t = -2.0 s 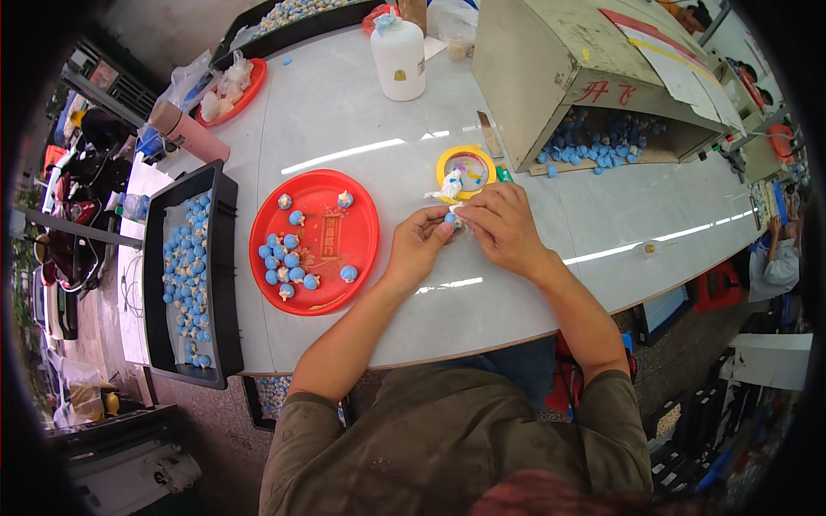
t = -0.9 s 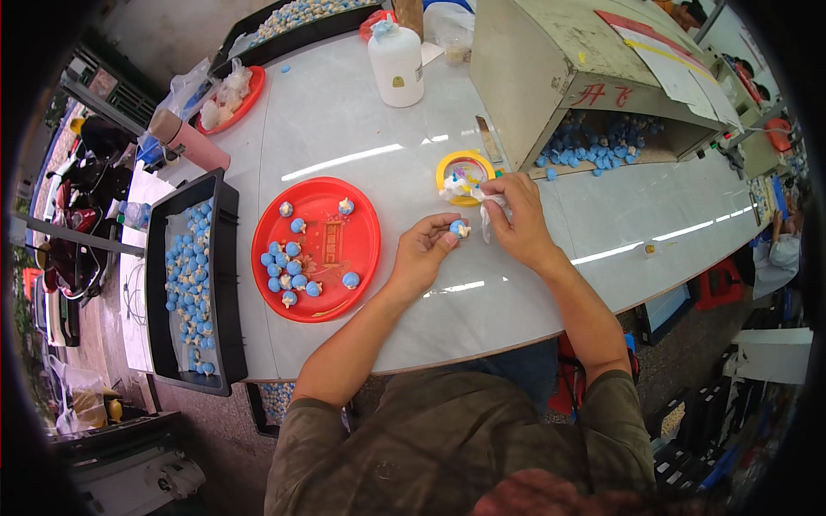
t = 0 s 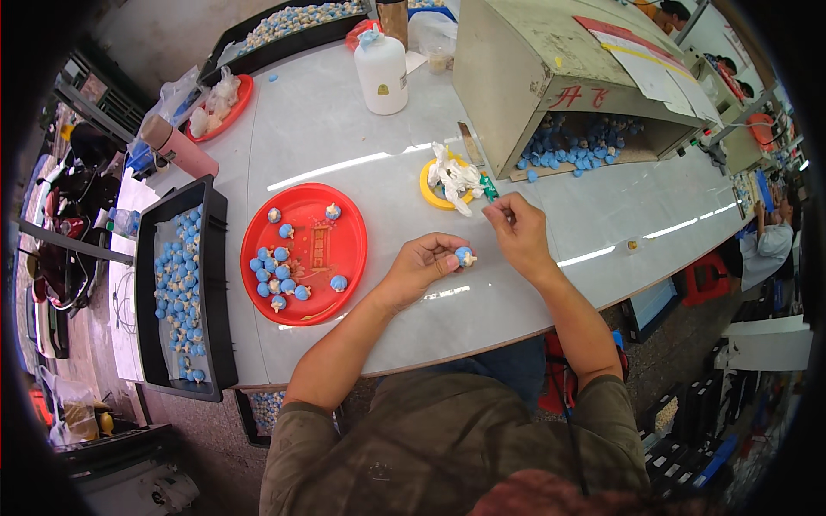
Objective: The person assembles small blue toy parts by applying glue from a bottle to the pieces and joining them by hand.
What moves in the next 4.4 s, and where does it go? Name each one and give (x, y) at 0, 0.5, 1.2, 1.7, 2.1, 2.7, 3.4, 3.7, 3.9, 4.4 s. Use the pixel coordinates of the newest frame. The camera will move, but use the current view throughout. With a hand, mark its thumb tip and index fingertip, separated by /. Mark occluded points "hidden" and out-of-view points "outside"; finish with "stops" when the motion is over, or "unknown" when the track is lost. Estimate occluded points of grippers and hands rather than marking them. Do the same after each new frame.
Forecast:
left hand: (461, 260)/(468, 248) (456, 246)/(458, 235) (456, 254)/(459, 247) (452, 243)/(453, 242) (456, 253)/(455, 248) stops
right hand: (488, 210)/(494, 210) (468, 252)/(468, 236) (472, 255)/(467, 247) stops

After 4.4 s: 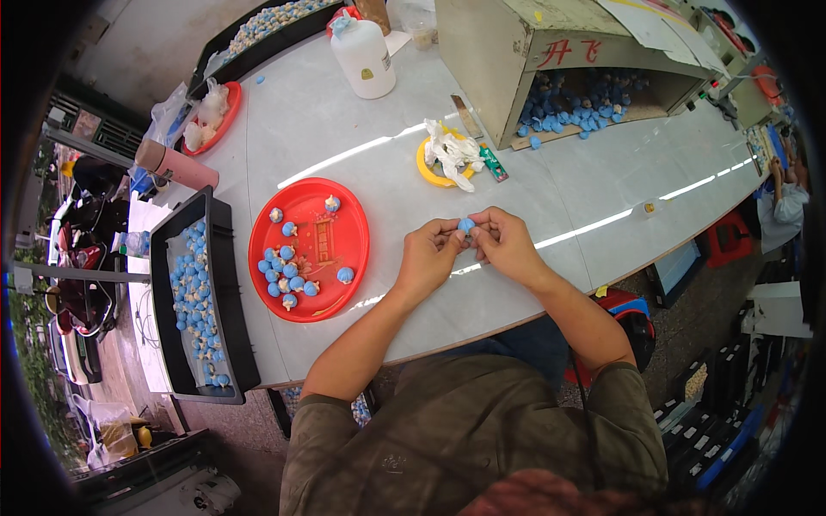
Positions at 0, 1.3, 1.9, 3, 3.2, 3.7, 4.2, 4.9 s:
blue and cream toy head: (466, 227) (321, 251) (311, 233) stops
blue and cream toy head: hidden hidden (498, 236) (471, 254) stops
small translucent glue bottle: (648, 208) (648, 208) (648, 208) (523, 260) (519, 266) (513, 269) (507, 278) (509, 278)
left hand: (461, 232)/(462, 225) (323, 247)/(300, 226) (503, 238)/(499, 227) (475, 256)/(474, 246) (475, 258)/(476, 248) (475, 260)/(475, 248) (470, 252)/(468, 245) (469, 254)/(469, 245)
right hand: (475, 230)/(470, 223) (581, 103)/(585, 96) (501, 250)/(509, 214) (515, 263)/(514, 240) (513, 266)/(512, 247) (501, 268)/(505, 252) (498, 273)/(505, 260) (498, 274)/(505, 261)

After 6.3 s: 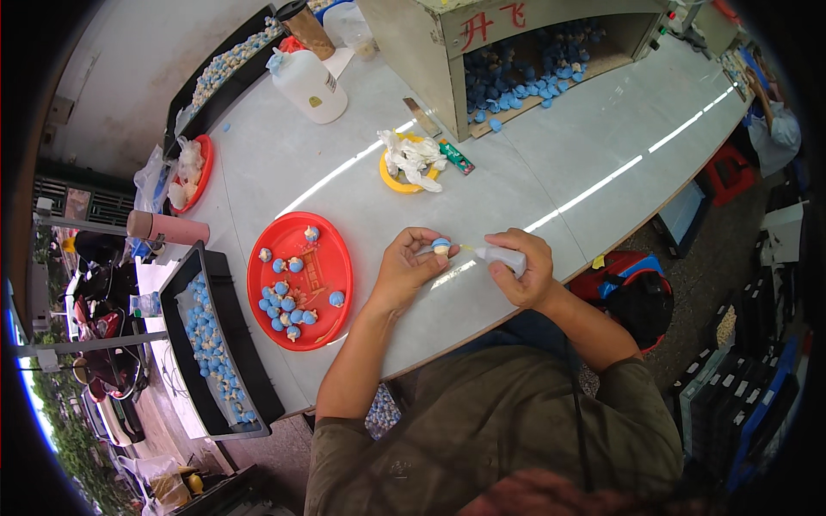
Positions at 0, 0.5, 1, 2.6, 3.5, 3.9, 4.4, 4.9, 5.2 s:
blue and cream toy head: (441, 246) (434, 244) (433, 240) (438, 226) (444, 230) stops
small translucent glue bottle: (505, 259) (634, 165) (626, 168) stops
left hand: (449, 257)/(439, 235) (440, 246)/(435, 236) (439, 241)/(435, 232) (423, 226)/(431, 220) (434, 230)/(437, 224) stops
right hand: (494, 262)/(493, 240) (622, 162)/(633, 155) (544, 157)/(543, 144) (446, 230)/(445, 216) (449, 235)/(448, 219) (450, 237)/(448, 221) (448, 239)/(449, 225) (449, 233)/(449, 224) (450, 230)/(450, 225)

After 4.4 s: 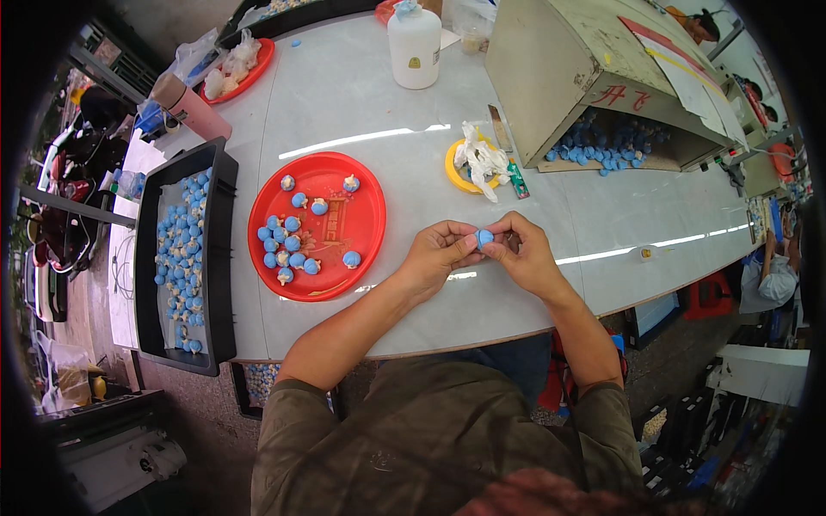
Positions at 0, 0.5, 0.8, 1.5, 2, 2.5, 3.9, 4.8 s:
right hand: (484, 246)/(489, 234) (487, 242)/(490, 234) (488, 239)/(490, 234) (487, 243)/(493, 238) (480, 246)/(490, 240) (478, 238)/(479, 243) (482, 229)/(484, 244) (482, 226)/(489, 244)

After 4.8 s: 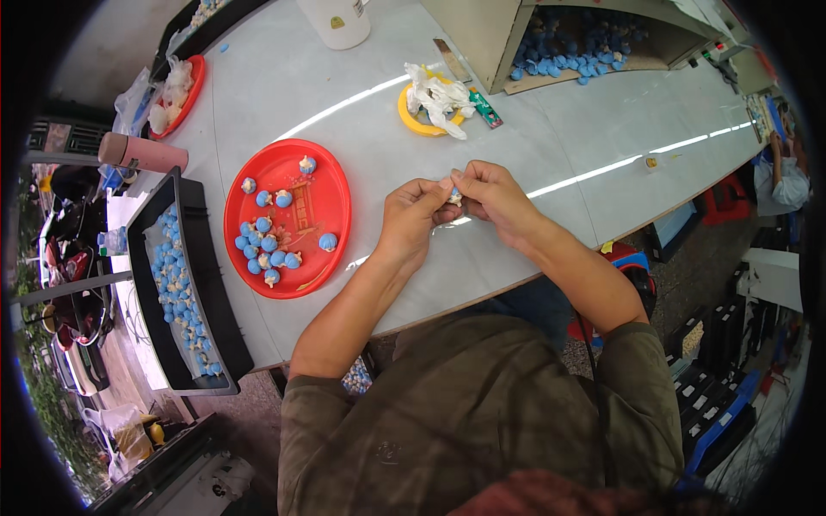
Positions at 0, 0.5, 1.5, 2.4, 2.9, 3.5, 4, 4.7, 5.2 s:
blue and cream toy head: (456, 195) (451, 183) (455, 187) (453, 189) (454, 190) (455, 190) (453, 183) (401, 173) (276, 215)
blue plastic toy cap: hidden (453, 181) (457, 186) (453, 186) (454, 188) (455, 188) (453, 182) (401, 171) (276, 215)
left hand: (446, 177)/(448, 190) (441, 174)/(446, 182) (451, 188)/(451, 180) (450, 190)/(449, 181) (451, 192)/(449, 184) (452, 188)/(453, 183) (442, 171)/(449, 185) (410, 176)/(405, 170) (283, 214)/(261, 201)
right hand: (455, 169)/(468, 187) (459, 161)/(464, 179) (468, 186)/(462, 178) (465, 187)/(461, 181) (462, 190)/(461, 185) (463, 189)/(462, 183) (464, 184)/(461, 181) (498, 145)/(494, 136) (543, 41)/(542, 26)

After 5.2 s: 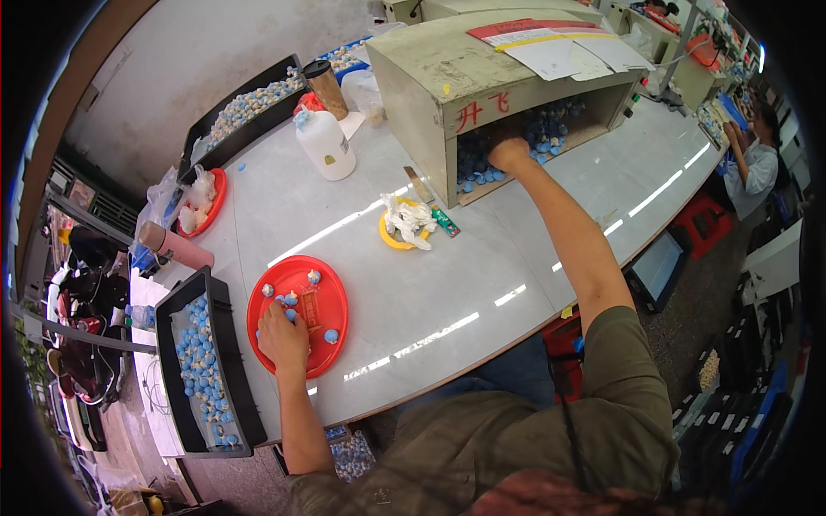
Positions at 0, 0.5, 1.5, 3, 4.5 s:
blue and cream toy head: hidden (479, 182) (430, 294) stops
small translucent glue bottle: (593, 227) (593, 227) (598, 226) (463, 303) (469, 306)
left hand: (296, 315)/(278, 303) (383, 286)/(379, 273) (426, 294)/(425, 285) (433, 306)/(432, 295) (432, 304)/(423, 287)
right hand: (494, 148)/(492, 133) (483, 191)/(482, 163) (588, 218)/(601, 214) (454, 305)/(455, 291) (460, 309)/(459, 292)

